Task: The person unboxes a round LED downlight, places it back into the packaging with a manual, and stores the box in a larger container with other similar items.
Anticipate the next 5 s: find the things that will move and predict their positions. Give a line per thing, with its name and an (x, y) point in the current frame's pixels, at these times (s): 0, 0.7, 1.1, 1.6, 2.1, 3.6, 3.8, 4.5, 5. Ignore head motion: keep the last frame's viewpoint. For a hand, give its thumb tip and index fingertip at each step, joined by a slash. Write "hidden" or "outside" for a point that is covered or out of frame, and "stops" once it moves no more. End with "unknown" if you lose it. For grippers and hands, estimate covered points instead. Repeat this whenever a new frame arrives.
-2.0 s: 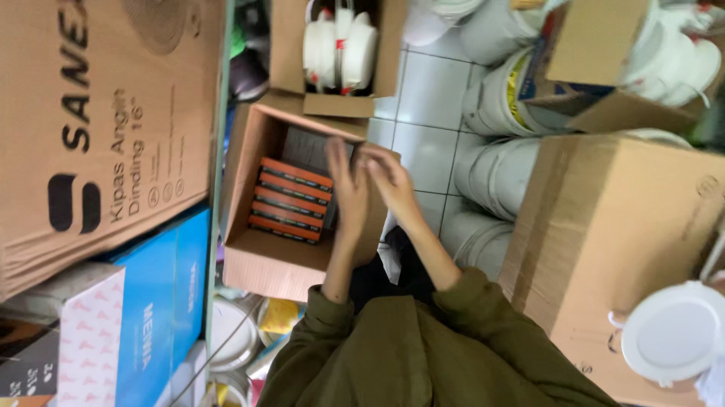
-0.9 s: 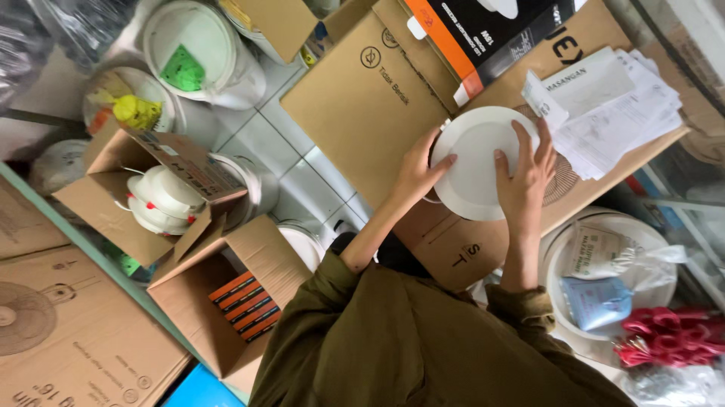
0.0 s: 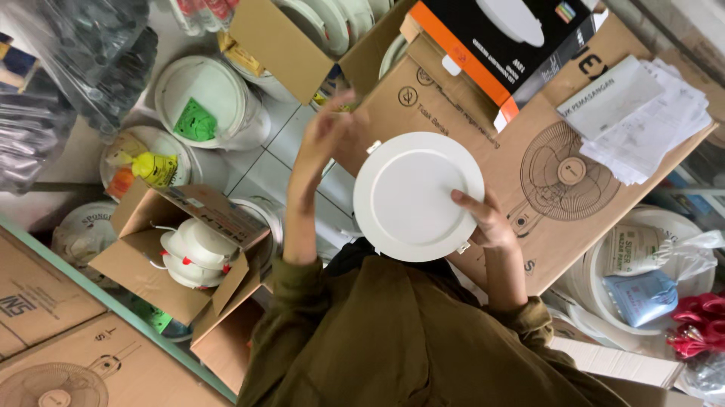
round white LED downlight: (419, 197) (496, 156) (546, 162) (487, 132) (469, 140) (346, 182) stops
black and orange downlight box: (504, 40) (536, 32) (404, 96) (330, 147) (312, 144) (297, 163) (294, 168) (374, 154) (354, 202)
left hand: (348, 116)/(349, 95) (483, 12)/outside (317, 116)/(316, 101) (262, 177)/(275, 170) (249, 179)/(265, 173) (224, 302)/(205, 186) (239, 312)/(195, 177) (301, 217)/(240, 166) (308, 248)/(214, 242)
right hand: (455, 195)/(448, 174) (536, 163)/(533, 144) (574, 172)/(560, 131) (516, 146)/(533, 129) (488, 173)/(527, 140) (452, 217)/(441, 96) (439, 246)/(443, 104) (415, 184)/(474, 96) (440, 207)/(468, 159)

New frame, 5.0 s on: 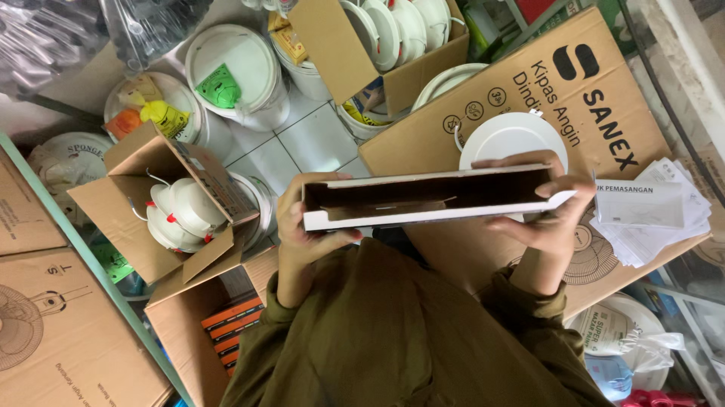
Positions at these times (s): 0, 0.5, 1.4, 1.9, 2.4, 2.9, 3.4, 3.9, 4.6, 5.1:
black and orange downlight box: (431, 198) (428, 223) (420, 216) (412, 206) (411, 201) (399, 161) (414, 143) (420, 132) (445, 123) (426, 189)
left hand: (360, 236)/(293, 199) (372, 264)/(334, 228) (331, 253)/(331, 211) (326, 215)/(325, 191) (341, 217)/(312, 212) (359, 216)/(315, 198) (373, 205)/(346, 205) (375, 225)/(343, 221) (346, 200)/(300, 135) (354, 209)/(322, 138)
right hand: (492, 227)/(545, 184) (486, 244)/(528, 179) (498, 234)/(489, 204) (510, 185)/(527, 182) (477, 208)/(501, 178) (472, 188)/(491, 156) (482, 180)/(511, 160) (478, 209)/(515, 187) (542, 200)/(531, 192) (470, 208)/(480, 153)

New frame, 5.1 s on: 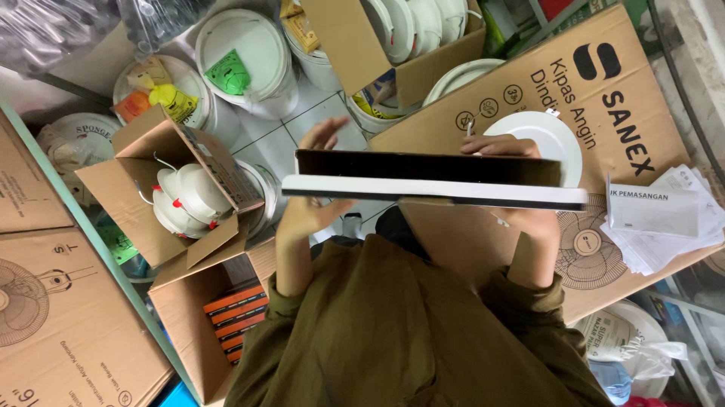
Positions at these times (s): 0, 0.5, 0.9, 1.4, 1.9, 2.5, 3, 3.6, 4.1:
black and orange downlight box: (431, 181) (415, 174) (411, 172) (408, 166) (406, 170) (424, 169) (422, 176) (433, 182) (440, 178)
left hand: (356, 200)/(325, 126) (327, 195)/(331, 192) (328, 217)/(330, 169) (332, 173)/(305, 125) (306, 163)/(312, 137) (317, 167)/(323, 130) (315, 198)/(325, 124) (356, 239)/(334, 136) (384, 232)/(344, 126)
right hand: (475, 202)/(488, 146) (459, 178)/(482, 132) (485, 170)/(503, 155) (459, 166)/(488, 143) (515, 204)/(468, 140) (531, 183)/(530, 137) (491, 211)/(518, 147) (483, 182)/(510, 149) (475, 181)/(506, 141)

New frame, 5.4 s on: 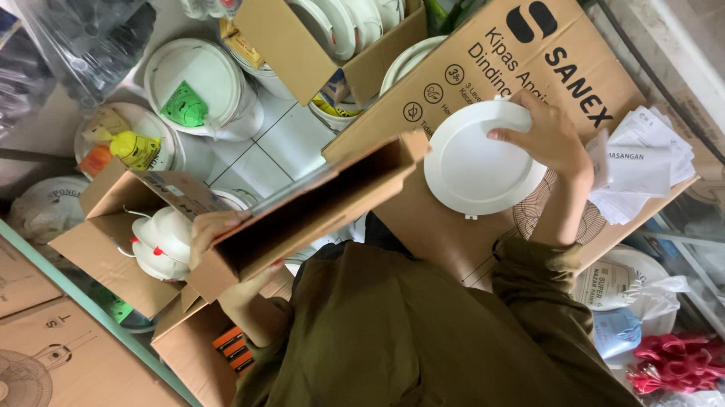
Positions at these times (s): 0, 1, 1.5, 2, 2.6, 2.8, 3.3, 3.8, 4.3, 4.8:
round white LED downlight: (485, 158) (449, 157) (416, 151) (371, 172) (370, 170) (371, 166) (384, 189) (388, 166) (417, 176) (426, 170)
black and orange downlight box: (312, 215) (384, 194) (384, 198) (386, 176) (392, 177) (397, 182) (399, 188) (391, 185) (404, 192) (413, 189)
folded white paper manual: (637, 168) (637, 168) (637, 168) (637, 168) (637, 168) (637, 168) (637, 168) (637, 168) (637, 168) (645, 189)
left hand: (280, 255)/(229, 217) (342, 197)/(312, 162) (347, 186)/(319, 162) (352, 203)/(310, 166) (330, 207)/(315, 158) (256, 219)/(295, 145) (334, 232)/(318, 182) (326, 198)/(293, 149) (323, 208)/(305, 160) (338, 193)/(317, 145)
right hand: (490, 135)/(511, 110) (514, 163)/(570, 145) (463, 130)/(484, 106) (441, 174)/(445, 146) (534, 124)/(474, 120) (522, 127)/(480, 111) (510, 197)/(497, 169) (479, 190)/(477, 150) (516, 152)/(562, 124) (650, 202)/(653, 193)

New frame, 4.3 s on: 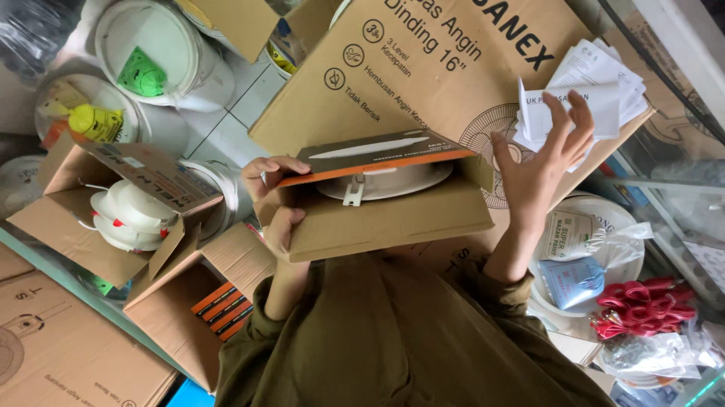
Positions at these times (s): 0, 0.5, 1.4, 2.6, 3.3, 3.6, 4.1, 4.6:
round white LED downlight: (383, 182) (394, 171) (388, 170) (387, 172) (384, 170) (385, 169) (388, 168) (398, 168)
black and orange downlight box: (379, 190) (390, 186) (398, 191) (397, 196) (396, 192) (398, 191) (397, 190) (410, 187)
folded white paper manual: (570, 113) (621, 181) (522, 181) (364, 237) (364, 219) (349, 225) (366, 206) (397, 201)
left hand: (297, 213)/(273, 164) (311, 195)/(285, 146) (314, 203)/(299, 155) (318, 199)/(311, 153) (317, 202)/(305, 154) (318, 203)/(306, 155) (319, 199)/(307, 153) (323, 182)/(332, 156)
right hand: (496, 139)/(541, 108) (632, 185)/(636, 175) (505, 165)/(581, 114) (433, 195)/(422, 178) (423, 232)/(414, 205) (434, 203)/(416, 185) (438, 208)/(425, 193) (503, 162)/(489, 134)

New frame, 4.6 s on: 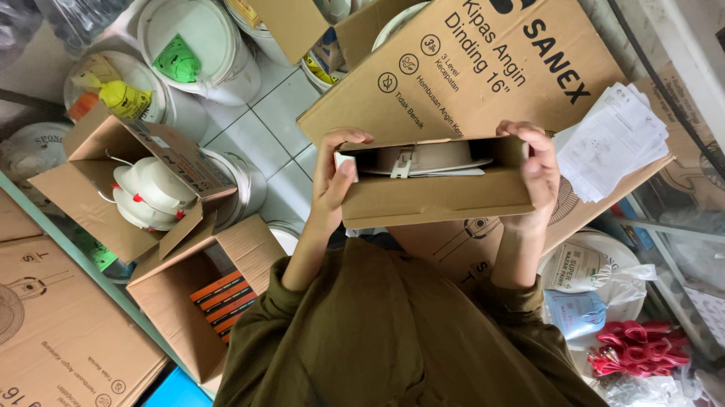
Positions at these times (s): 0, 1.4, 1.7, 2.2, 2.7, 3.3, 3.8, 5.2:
black and orange downlight box: (434, 179) (410, 141) (406, 142) (409, 155) (407, 155) (424, 151) (427, 149) (432, 140)
left hand: (347, 165)/(358, 141) (335, 138)/(332, 135) (337, 138)/(324, 136) (358, 147)/(317, 123) (374, 156)/(342, 148) (387, 150)/(358, 145) (366, 138)/(340, 136) (406, 142)/(368, 104)
right hand: (531, 161)/(519, 133) (483, 138)/(486, 147) (482, 134)/(489, 152) (484, 128)/(495, 155) (492, 124)/(493, 151) (477, 132)/(490, 129) (500, 135)/(494, 126) (537, 124)/(524, 142)

